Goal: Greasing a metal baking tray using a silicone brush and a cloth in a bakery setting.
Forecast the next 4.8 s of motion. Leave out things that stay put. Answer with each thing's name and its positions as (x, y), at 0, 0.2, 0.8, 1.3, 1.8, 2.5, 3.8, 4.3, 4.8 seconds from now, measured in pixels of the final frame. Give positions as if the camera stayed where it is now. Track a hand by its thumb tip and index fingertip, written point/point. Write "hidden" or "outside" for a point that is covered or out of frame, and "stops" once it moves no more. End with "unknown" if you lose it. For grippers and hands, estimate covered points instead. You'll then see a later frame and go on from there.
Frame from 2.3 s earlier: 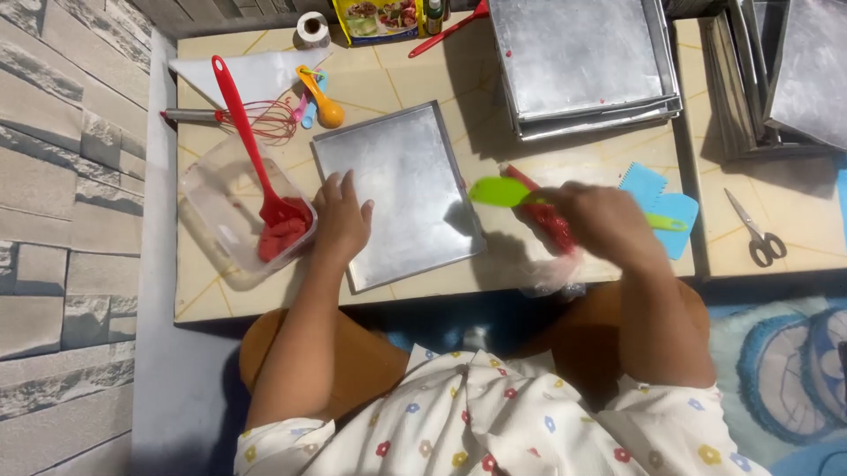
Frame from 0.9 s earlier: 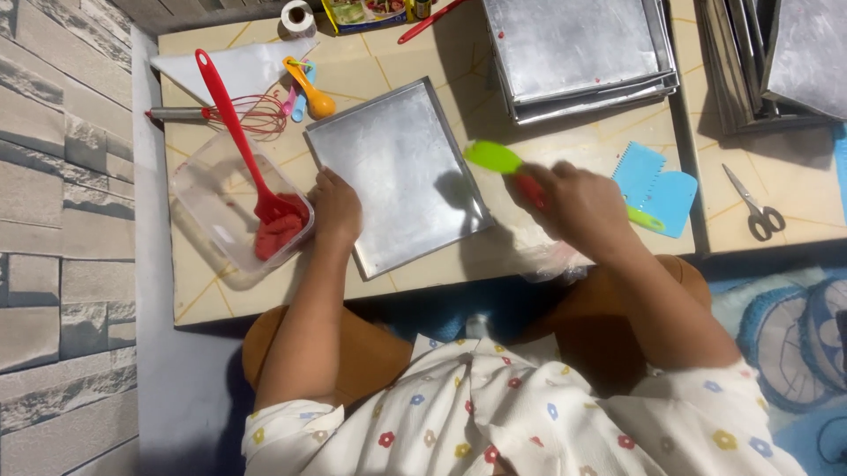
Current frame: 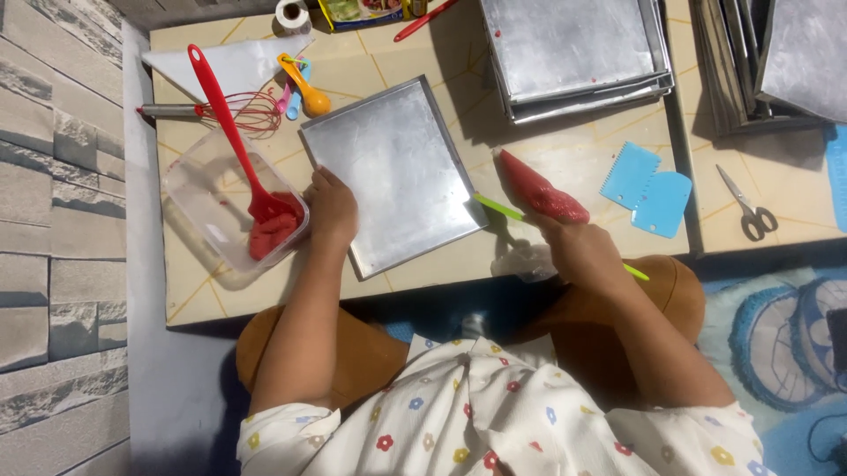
square metal baking tray: (393, 176) (394, 176) (382, 155) (377, 160) (375, 157) (372, 149) (376, 146) (376, 139) (379, 136)
green silicone spatula: (559, 235) (538, 201) (508, 207) (498, 215) (463, 143) (510, 227) (487, 196) (500, 223) (468, 139)
left hand: (342, 206)/(322, 172) (340, 206)/(321, 170) (322, 169)/(300, 154) (318, 178)/(276, 132) (326, 182)/(281, 135) (318, 173)/(279, 132) (317, 169)/(279, 128) (320, 163)/(282, 121) (318, 160)/(283, 121)
right hand: (555, 235)/(533, 220) (525, 203)/(505, 190) (509, 217)/(498, 188) (495, 220)/(484, 196) (464, 159)/(456, 127) (505, 232)/(492, 215) (481, 208)/(464, 177) (493, 228)/(476, 207) (465, 149)/(447, 122)

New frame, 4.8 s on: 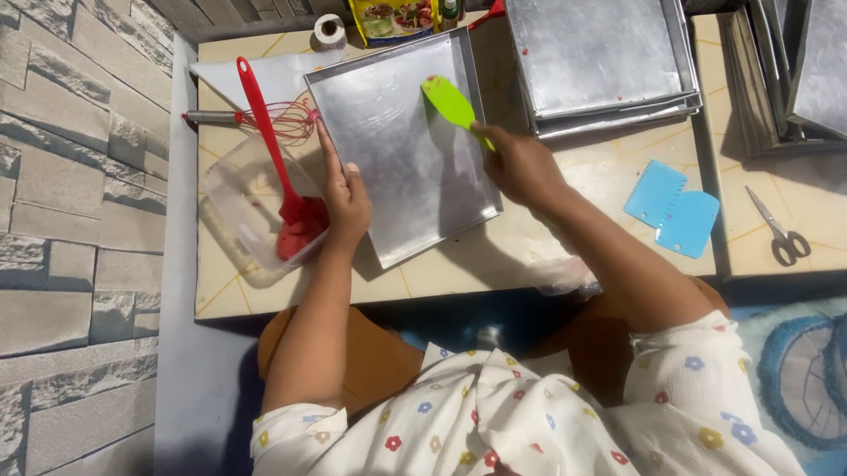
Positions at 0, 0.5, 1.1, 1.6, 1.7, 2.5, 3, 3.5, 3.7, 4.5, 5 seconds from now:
square metal baking tray: (406, 143) (405, 146) (414, 132) (411, 142) (412, 141) (411, 140) (412, 140) (393, 131) (380, 129) (361, 120) (365, 122)
green silicone spatula: (492, 148) (482, 184) (456, 268) (523, 178) (541, 177) (574, 191) (482, 220) (469, 220) (478, 255) (474, 304) (469, 271)
left hand: (347, 163)/(318, 125) (350, 159)/(316, 123) (357, 164)/(340, 141) (347, 151)/(332, 125) (342, 149)/(335, 121) (343, 145)/(336, 116) (346, 146)/(336, 119) (333, 145)/(317, 125) (334, 140)/(311, 122) (335, 148)/(307, 124) (335, 150)/(308, 131)
right hand: (490, 158)/(473, 131) (484, 197)/(466, 173) (456, 272)/(439, 248) (518, 188)/(506, 169) (541, 185)/(524, 166) (559, 207)/(534, 200) (466, 228)/(455, 228) (466, 224)/(451, 212) (481, 261)/(476, 254) (477, 307)/(465, 302) (474, 272)/(463, 264)

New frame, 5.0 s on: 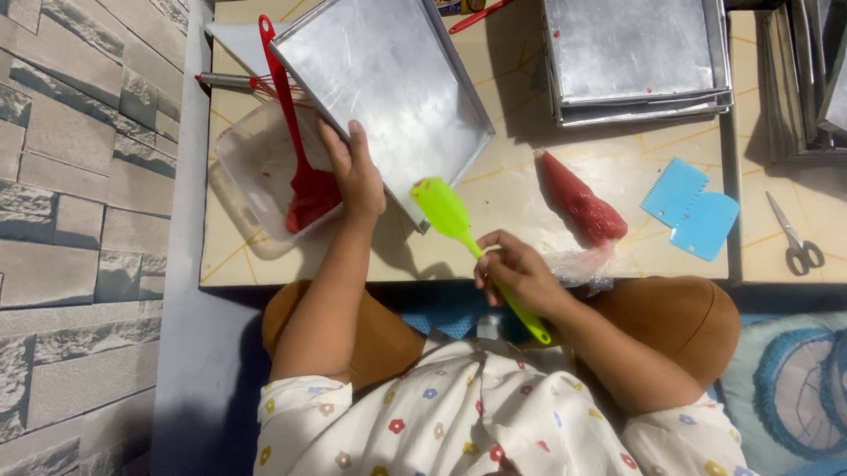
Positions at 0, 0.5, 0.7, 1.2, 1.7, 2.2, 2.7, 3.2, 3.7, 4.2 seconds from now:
square metal baking tray: (386, 95) (443, 173) (455, 174) (457, 168) stops
green silicone spatula: (480, 258) (533, 211) (529, 211) (440, 190) (374, 173) (371, 158) (390, 150) (364, 154) (372, 168) (405, 146)
clear plastic container with red dough: (278, 176) (278, 176) (278, 176) (282, 176) (285, 173) (295, 173) (299, 170) (298, 172) (302, 170) (310, 167)
left hand: (354, 123)/(327, 101) (383, 140)/(365, 142) (394, 150)/(372, 135) (293, 127)/(253, 95) (300, 141)/(291, 130) (299, 135)/(295, 133) (299, 134)/(293, 133) (302, 135)/(294, 132) (306, 138)/(295, 137) (314, 134)/(302, 131)
right hand: (486, 259)/(475, 250) (538, 218)/(525, 201) (533, 218)/(520, 201) (453, 204)/(438, 183) (362, 187)/(348, 185) (365, 192)/(363, 173) (382, 158)/(380, 160) (360, 175)/(353, 181) (363, 189)/(351, 187) (407, 169)/(391, 169)

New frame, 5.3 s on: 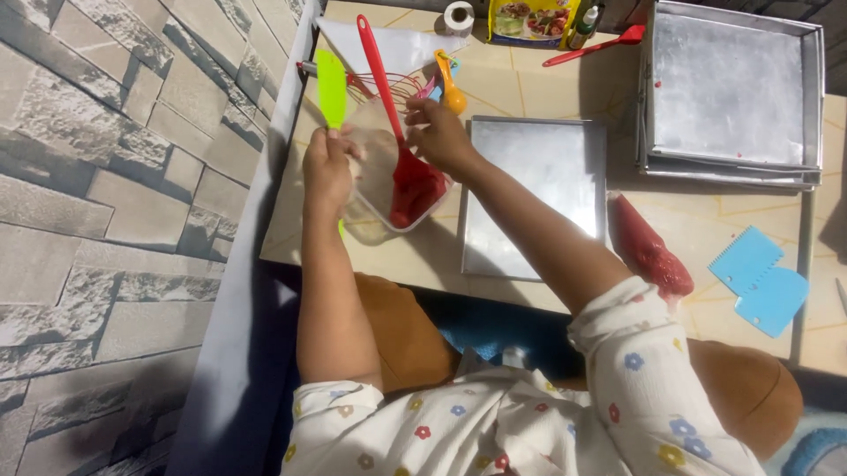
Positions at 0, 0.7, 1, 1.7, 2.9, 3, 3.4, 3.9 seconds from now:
green silicone spatula: (335, 143) (339, 179) (343, 179) (340, 190) (343, 190) (343, 191) (350, 184) (351, 190)
long red slotted spatula: (390, 111) (436, 122) (497, 98) (476, 137) (491, 140) (471, 147) (510, 137) (456, 203)
left hand: (331, 131)/(351, 131) (356, 162)/(361, 162) (362, 162)/(365, 161) (367, 177)/(370, 176) (371, 176)/(375, 174) (371, 178)/(372, 176) (371, 170)/(361, 160) (374, 177)/(376, 182)
right hand: (409, 130)/(406, 105) (434, 138)/(432, 138) (477, 108)/(472, 108) (454, 139)/(442, 139) (458, 143)/(449, 140) (440, 152)/(430, 151) (488, 134)/(463, 138) (431, 201)/(422, 194)

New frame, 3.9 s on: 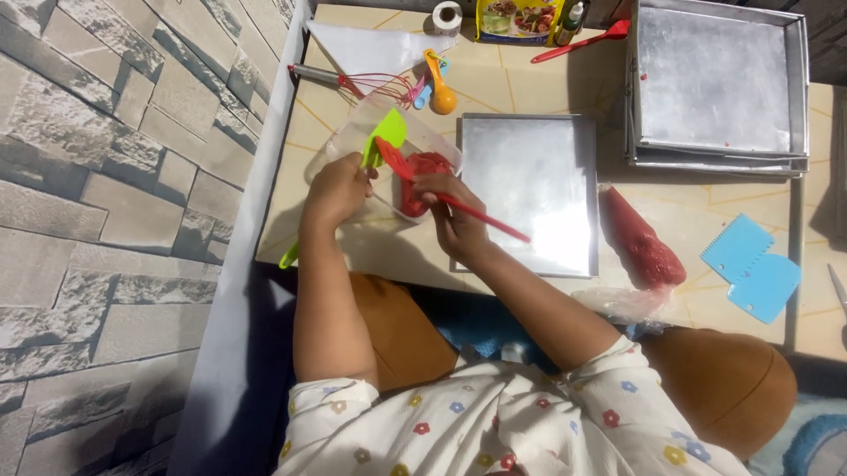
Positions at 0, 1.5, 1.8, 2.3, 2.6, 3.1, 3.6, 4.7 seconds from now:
green silicone spatula: (344, 189) (338, 193) (334, 194) (339, 189) (341, 192) (335, 189) (340, 195) (337, 143)
long red slotted spatula: (447, 197) (486, 160) (481, 177) (481, 190) (465, 200) (492, 177) (498, 177) (404, 180)
left hand: (366, 175)/(369, 181) (366, 179)/(374, 186) (361, 178)/(370, 191) (361, 168)/(369, 178) (364, 170)/(372, 185) (349, 164)/(350, 164) (358, 170)/(370, 176) (335, 140)/(324, 105)
right hand: (423, 196)/(414, 190) (466, 151)/(447, 150) (459, 168)/(441, 167) (456, 183)/(438, 183) (440, 194)/(428, 191) (475, 169)/(454, 168) (483, 172)/(462, 166) (401, 201)/(396, 187)

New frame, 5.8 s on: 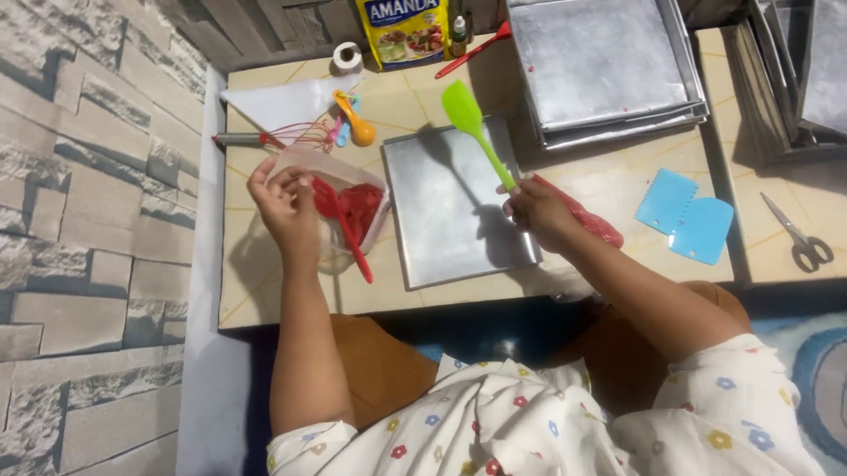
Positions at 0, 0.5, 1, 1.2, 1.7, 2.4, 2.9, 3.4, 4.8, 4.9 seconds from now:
square metal baking tray: (459, 202) (459, 202) (459, 202) (459, 202) (459, 202) (459, 202) (459, 202) (459, 202) (477, 205) (479, 204)
green silicone spatula: (492, 156) (529, 151) (526, 143) (524, 138) (512, 129) (511, 127) (519, 127) stops
clear plastic container with red dough: (324, 209) (331, 208) (326, 211) (323, 212) (321, 210) (293, 216) stops
left hand: (306, 180)/(267, 163) (282, 188)/(256, 171) (284, 192)/(261, 177) (263, 206)/(236, 192) (266, 222)/(248, 199) (214, 220)/(199, 199) (241, 193)/(201, 180) (433, 216)/(445, 202) (436, 224)/(425, 192) (436, 224)/(424, 192)
right hand: (516, 190)/(503, 189) (537, 180)/(525, 172) (523, 179)/(523, 165) (531, 192)/(535, 152) (525, 185)/(518, 170) (528, 187)/(521, 177) (560, 175)/(555, 184) (569, 177)/(555, 172) (562, 220)/(561, 189) (562, 219)/(564, 190)

